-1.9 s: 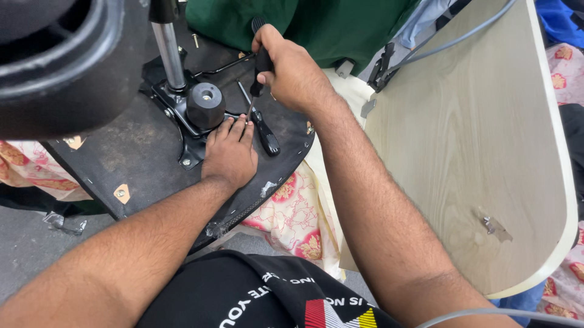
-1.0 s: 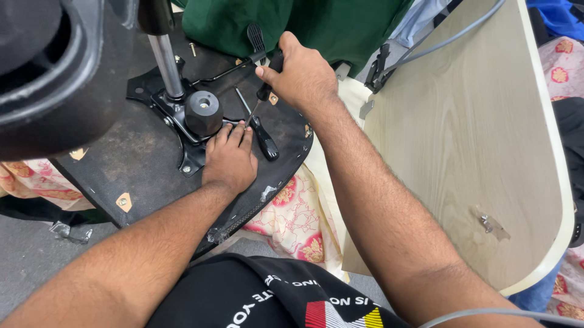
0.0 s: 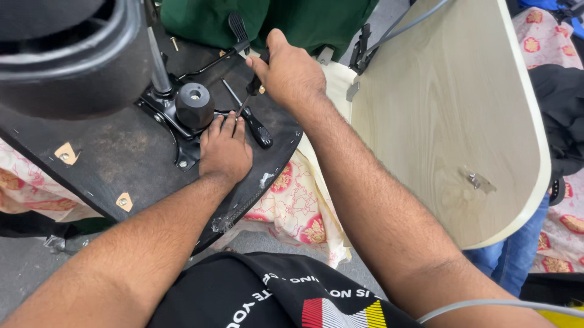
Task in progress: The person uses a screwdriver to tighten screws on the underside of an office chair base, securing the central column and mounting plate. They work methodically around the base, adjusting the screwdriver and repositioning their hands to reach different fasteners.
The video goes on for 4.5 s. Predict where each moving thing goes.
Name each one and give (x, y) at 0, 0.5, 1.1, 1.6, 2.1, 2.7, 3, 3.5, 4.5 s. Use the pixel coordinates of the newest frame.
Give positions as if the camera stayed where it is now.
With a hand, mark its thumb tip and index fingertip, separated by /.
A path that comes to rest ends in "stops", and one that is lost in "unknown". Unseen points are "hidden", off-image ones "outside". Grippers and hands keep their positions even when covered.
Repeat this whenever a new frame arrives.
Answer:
black-handled screwdriver: (255, 82) (253, 114) (195, 181) (60, 119) (58, 24) outside (97, 33) (246, 39) outside
left hand: (244, 142)/(238, 118) (229, 165)/(229, 136) (176, 200)/(182, 164) (126, 171)/(128, 145) (88, 81)/(80, 46) (101, 58)/(102, 30) (115, 62)/(116, 36) (112, 53)/(117, 31) (118, 39)/(118, 37)
right hand: (250, 60)/(275, 52) (259, 99)/(278, 93) (189, 167)/(208, 152) (52, 104)/(56, 80) (50, 28)/outside outside (106, 22)/outside (264, 12)/(295, 14) outside

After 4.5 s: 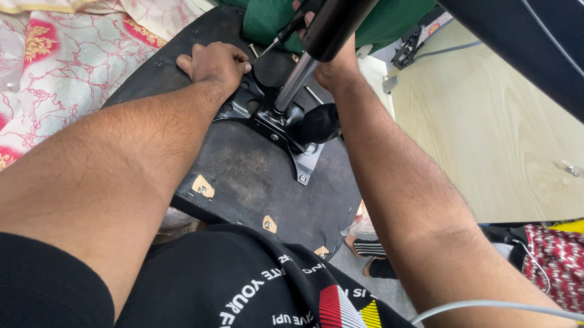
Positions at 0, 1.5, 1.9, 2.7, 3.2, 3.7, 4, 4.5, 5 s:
black-handled screwdriver: (287, 33) (282, 21) (282, 23) (276, 29) (275, 37) (319, 73) (306, 155) (276, 200) (287, 229)
left hand: (252, 68)/(247, 65) (253, 71)/(249, 65) (251, 71)/(248, 64) (249, 73)/(247, 67) (240, 84)/(240, 69) (214, 104)/(210, 79) (211, 127)/(205, 94) (193, 142)/(189, 115) (192, 172)/(178, 143)
right hand: (307, 16)/(312, 3) (290, 10)/outside outside outside/(294, 0) outside/(291, 4) (327, 71)/(337, 66) (314, 173)/(328, 167) (287, 219)/(300, 208) (293, 243)/(305, 231)

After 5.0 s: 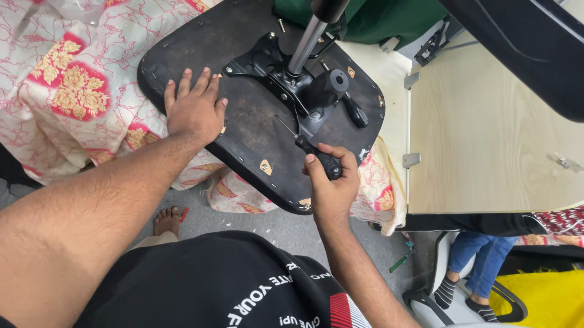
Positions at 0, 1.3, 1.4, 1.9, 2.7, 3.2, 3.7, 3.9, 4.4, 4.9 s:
black-handled screwdriver: (308, 146) (349, 148) (348, 148) (343, 142) (334, 137) (337, 133) stops
left hand: (223, 102)/(213, 75) (307, 147)/(307, 141) (307, 147)/(306, 141) (304, 146)/(301, 139) (303, 146)/(300, 138) (303, 145)/(299, 138) (304, 146)/(301, 139) (304, 147)/(301, 138) (303, 151)/(304, 136) (301, 150)/(303, 135)
right hand: (311, 157)/(322, 150) (356, 145)/(375, 135) (355, 143)/(373, 135) (351, 136)/(370, 124) (341, 140)/(345, 124) (345, 134)/(349, 119) (345, 127)/(357, 113) (343, 120)/(361, 114) (349, 131)/(354, 112) (351, 124)/(363, 119)

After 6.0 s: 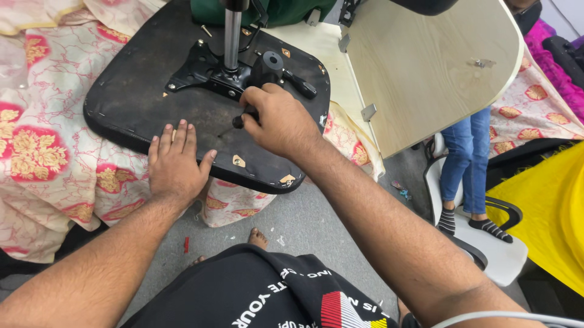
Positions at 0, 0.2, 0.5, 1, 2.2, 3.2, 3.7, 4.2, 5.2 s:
black-handled screwdriver: (241, 120) (220, 114) (185, 107) (184, 108) (169, 101) (185, 103) (281, 129) (305, 139) (312, 129)
left hand: (210, 151)/(188, 123) (193, 149)/(170, 124) (182, 145)/(159, 123) (183, 143)/(173, 130) (171, 137)/(168, 132) (173, 134)/(170, 130) (213, 141)/(214, 133) (263, 152)/(264, 138) (265, 164)/(263, 155)
right hand: (246, 118)/(246, 103) (230, 111)/(229, 96) (197, 101)/(193, 86) (180, 91)/(197, 84) (160, 88)/(176, 72) (179, 86)/(192, 81) (294, 128)/(300, 118) (315, 140)/(327, 126) (319, 124)/(331, 97)

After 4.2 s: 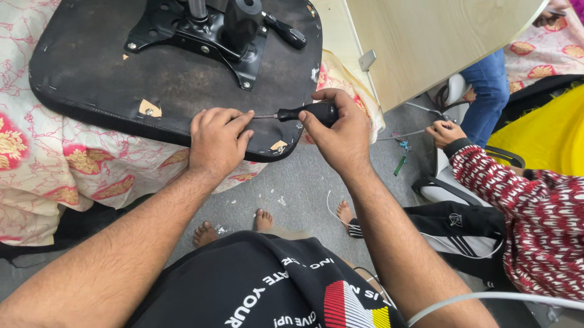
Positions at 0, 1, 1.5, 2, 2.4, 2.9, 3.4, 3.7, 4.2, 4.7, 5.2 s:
black-handled screwdriver: (292, 115) (299, 103) (280, 103) (212, 88) (205, 87) (196, 83) (198, 87) (197, 87) (206, 87) (289, 89) (290, 107)
left hand: (251, 132)/(250, 116) (255, 144)/(252, 135) (233, 140)/(217, 126) (209, 129)/(192, 118) (209, 129)/(192, 119) (210, 130)/(193, 119) (210, 130)/(194, 121) (210, 130)/(194, 121) (207, 132)/(192, 122) (244, 137)/(234, 126) (257, 140)/(254, 133)
right hand: (304, 116)/(316, 98) (306, 96)/(317, 62) (288, 96)/(297, 62) (221, 78)/(214, 61) (207, 74)/(193, 60) (197, 70)/(184, 61) (199, 75)/(181, 61) (196, 78)/(178, 61) (195, 74)/(195, 35) (290, 77)/(304, 44) (295, 101)/(301, 73)

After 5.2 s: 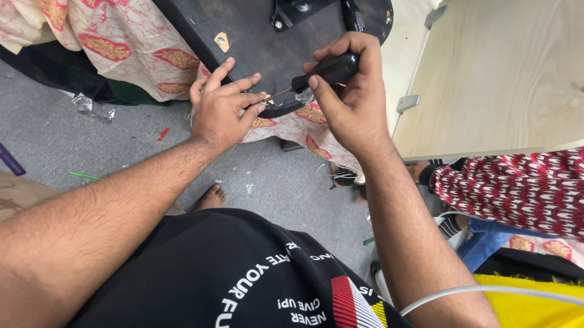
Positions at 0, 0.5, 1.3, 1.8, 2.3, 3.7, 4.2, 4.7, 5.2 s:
black-handled screwdriver: (306, 81) (294, 80) (294, 83) (299, 85) (299, 88) (423, 12) (419, 2) outside outside
left hand: (260, 108)/(262, 101) (260, 110)/(260, 105) (260, 114)/(259, 109) (258, 115)/(257, 111) (257, 116)/(257, 112) (373, 65)/(368, 27) (364, 72)/(369, 29) unknown
right hand: (313, 81)/(335, 52) (299, 74)/(321, 41) (299, 74)/(313, 48) (301, 59)/(333, 65) (303, 74)/(326, 66) outside outside outside outside

